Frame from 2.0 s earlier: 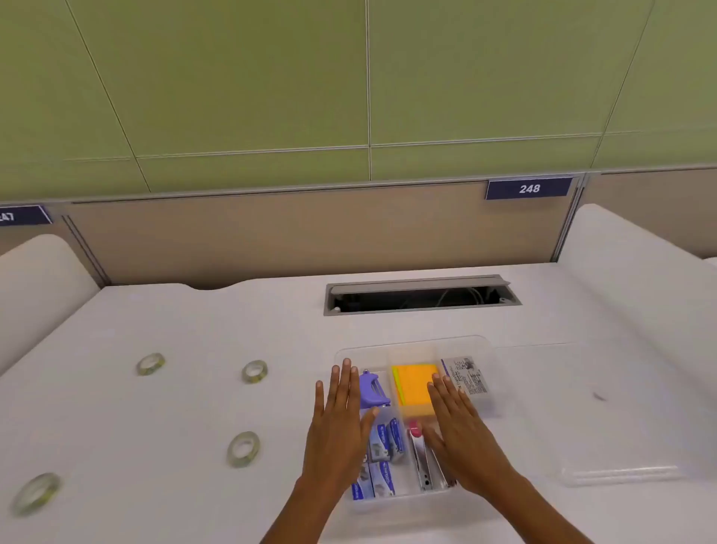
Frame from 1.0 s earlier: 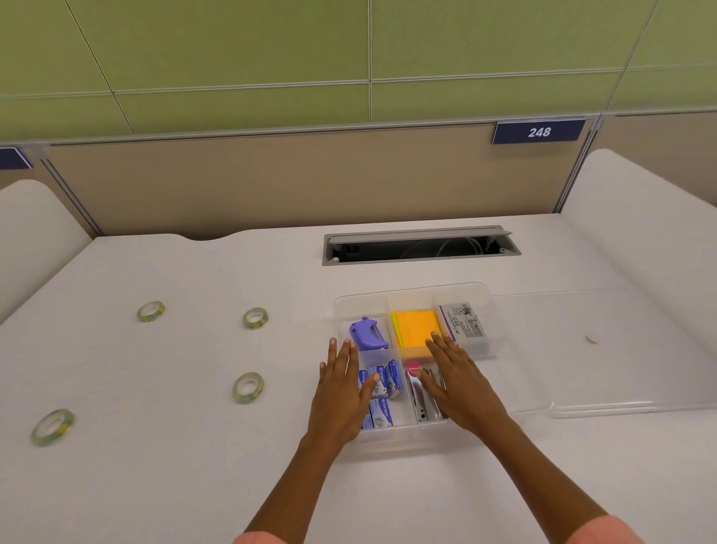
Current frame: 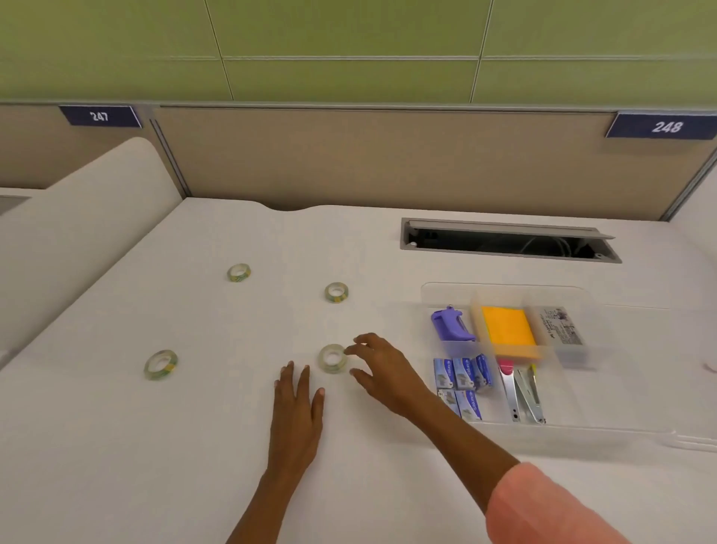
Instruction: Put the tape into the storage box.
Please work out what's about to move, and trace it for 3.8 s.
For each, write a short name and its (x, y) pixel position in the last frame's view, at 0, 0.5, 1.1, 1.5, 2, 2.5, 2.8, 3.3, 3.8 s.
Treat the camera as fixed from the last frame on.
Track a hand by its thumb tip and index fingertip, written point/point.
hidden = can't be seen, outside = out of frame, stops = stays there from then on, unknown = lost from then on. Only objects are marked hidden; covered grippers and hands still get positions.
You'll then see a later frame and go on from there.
clear tape roll: (333, 358) (337, 366) (427, 339) (575, 353) (572, 381) (569, 382) stops
left hand: (317, 390)/(302, 364) (324, 392)/(305, 366) (392, 371)/(385, 346) (439, 382)/(426, 350) (439, 384)/(426, 351) (438, 383)/(426, 351) (443, 381)/(427, 351) (335, 362)/(322, 337) (317, 365)/(311, 343)
right hand: (352, 367)/(345, 345) (336, 377)/(341, 363) (425, 353)/(443, 315) (563, 367)/(586, 339) (566, 386)/(575, 379) (570, 390)/(566, 374) (581, 376)/(576, 364) (409, 307)/(405, 288) (337, 312)/(337, 291)

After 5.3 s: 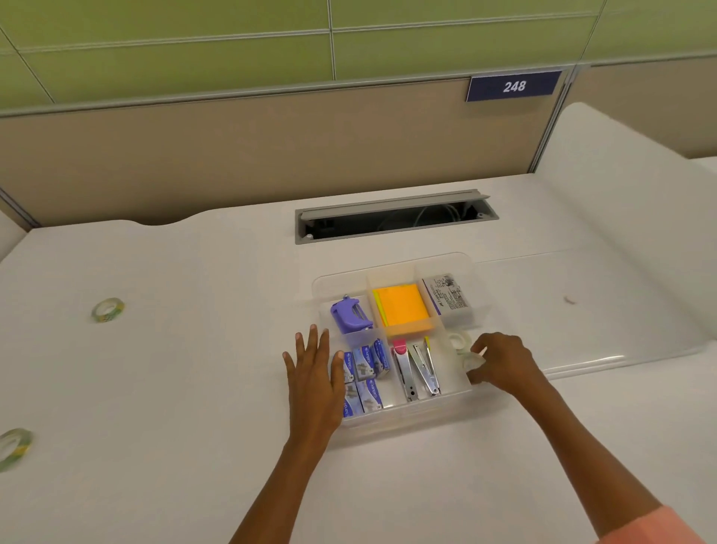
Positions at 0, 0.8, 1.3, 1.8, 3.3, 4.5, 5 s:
clear tape roll: (12, 449) (12, 449) (12, 449) (12, 449) (401, 319) (481, 336) (479, 336)
left hand: (338, 353)/(321, 326) (329, 351)/(311, 321) (199, 408)/(176, 382) outside (304, 364)/(292, 338) (343, 361)/(321, 333) (320, 363)/(297, 332)
right hand: (468, 381)/(474, 353) (465, 367)/(473, 346) (295, 344)/(296, 331) (90, 425)/(76, 406) (392, 344)/(403, 304) (472, 347)/(483, 324) (412, 314)/(409, 293)

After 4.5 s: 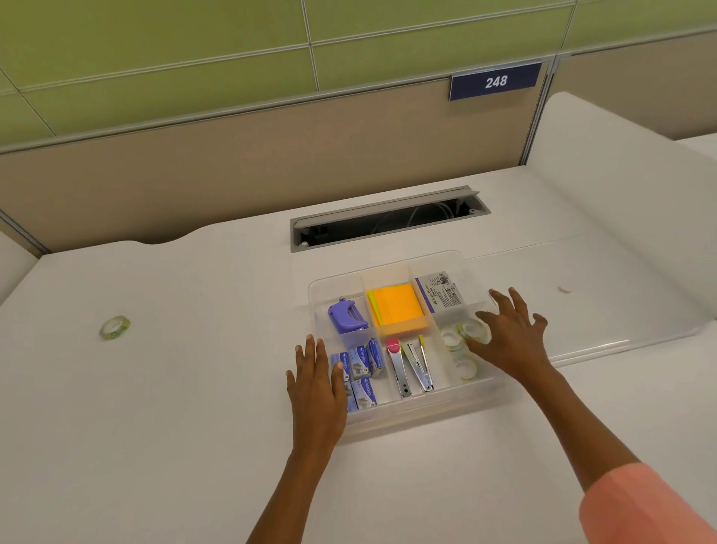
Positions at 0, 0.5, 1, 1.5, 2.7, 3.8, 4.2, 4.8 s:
clear tape roll: (114, 328) (114, 328) (114, 328) (114, 328) (214, 377) (486, 355) (490, 355) (490, 364)
left hand: (336, 363)/(315, 337) (313, 366)/(291, 337) (167, 393)/(143, 374) (137, 405)/(113, 392) (170, 403)/(159, 387) (464, 346)/(469, 342) (467, 350)/(469, 351) (469, 349)/(468, 354)
right hand: (465, 342)/(476, 319) (401, 313)/(397, 293) (205, 349)/(196, 336) (140, 349)/(115, 328) (217, 388)/(218, 374) (479, 370)/(484, 342) (474, 363)/(475, 332) (478, 352)/(459, 337)

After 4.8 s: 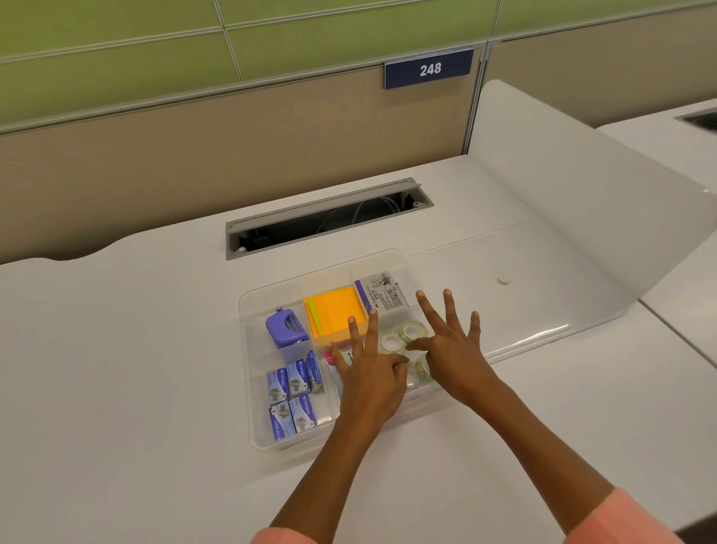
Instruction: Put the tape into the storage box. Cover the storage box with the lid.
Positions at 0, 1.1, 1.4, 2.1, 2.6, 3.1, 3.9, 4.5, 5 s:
clear plastic lid with red dot: (509, 286) (514, 287) (509, 255) (320, 265) (327, 309) (339, 331) (342, 336) (347, 335) (350, 334)
left hand: (407, 355)/(408, 358) (352, 340)/(357, 320) (339, 336)/(343, 315) (197, 321)/(215, 314) (241, 374)/(227, 361) (251, 406)/(238, 391) (239, 384)/(250, 396) (240, 345)/(230, 329) (284, 306)/(252, 282)
right hand: (419, 355)/(399, 341) (484, 357)/(487, 355) (546, 295)/(543, 289) (436, 286)/(443, 278) (441, 310)/(441, 310) (457, 349)/(458, 345) (461, 363)/(455, 360) (409, 305)/(424, 267) (360, 287)/(378, 251)

